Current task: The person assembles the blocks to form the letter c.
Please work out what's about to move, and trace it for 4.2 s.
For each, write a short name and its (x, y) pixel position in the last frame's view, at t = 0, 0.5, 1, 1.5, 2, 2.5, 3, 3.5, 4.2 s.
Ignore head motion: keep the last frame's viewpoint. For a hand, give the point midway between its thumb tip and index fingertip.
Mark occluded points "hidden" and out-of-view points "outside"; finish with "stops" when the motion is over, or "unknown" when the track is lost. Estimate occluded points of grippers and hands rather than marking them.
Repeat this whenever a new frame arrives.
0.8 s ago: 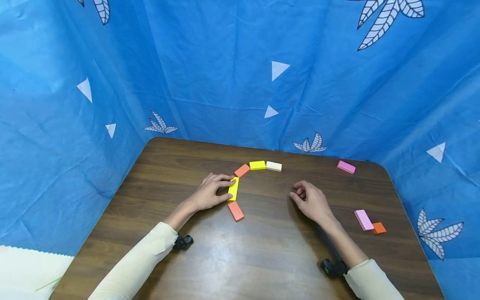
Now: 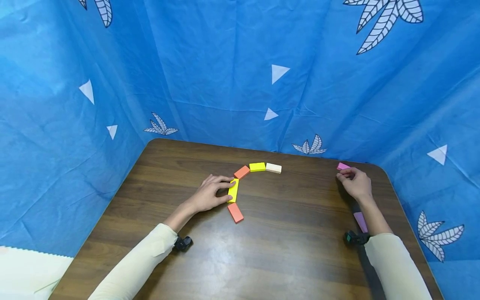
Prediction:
pink rectangular block: (344, 167) (345, 169) (344, 170) (345, 170) (339, 169) (327, 171) (314, 177) (303, 186) (282, 204)
right hand: (342, 175) (350, 169) (351, 172) (351, 172) (344, 171) (332, 174) (320, 180) (307, 190) (285, 209)

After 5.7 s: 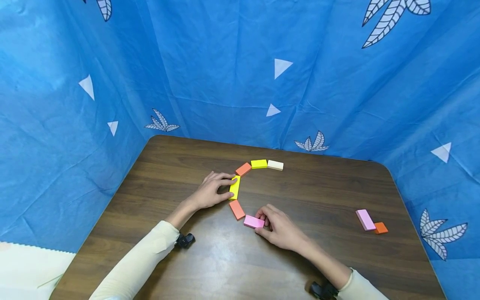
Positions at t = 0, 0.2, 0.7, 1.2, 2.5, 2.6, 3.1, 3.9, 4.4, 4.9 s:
light pink rectangular block: (365, 220) (365, 220) (365, 220) (365, 220) (366, 220) (366, 219) (365, 220) (349, 219) (334, 220) (323, 218)
right hand: (256, 228) (256, 229) (254, 230) (262, 224) (369, 222) (369, 222) (370, 224) (353, 224) (338, 223) (326, 222)

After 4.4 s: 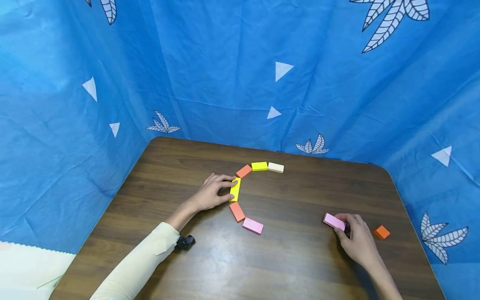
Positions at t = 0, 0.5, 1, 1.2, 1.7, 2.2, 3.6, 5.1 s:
light pink rectangular block: (334, 223) (323, 221) (308, 223) (303, 224) (289, 228) (278, 229) stops
right hand: (338, 226) (326, 224) (312, 226) (306, 228) (291, 233) (281, 233) (284, 230) (385, 231)

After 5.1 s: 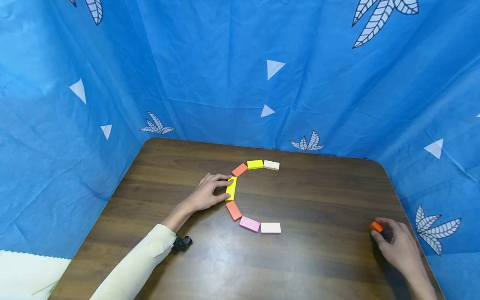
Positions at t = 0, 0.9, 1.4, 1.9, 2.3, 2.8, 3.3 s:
small orange square block: (377, 227) (375, 226) (357, 223) (331, 221) (315, 220) (297, 222) (288, 222)
right hand: (380, 227) (379, 228) (359, 224) (331, 223) (314, 223) (296, 226) (287, 227)

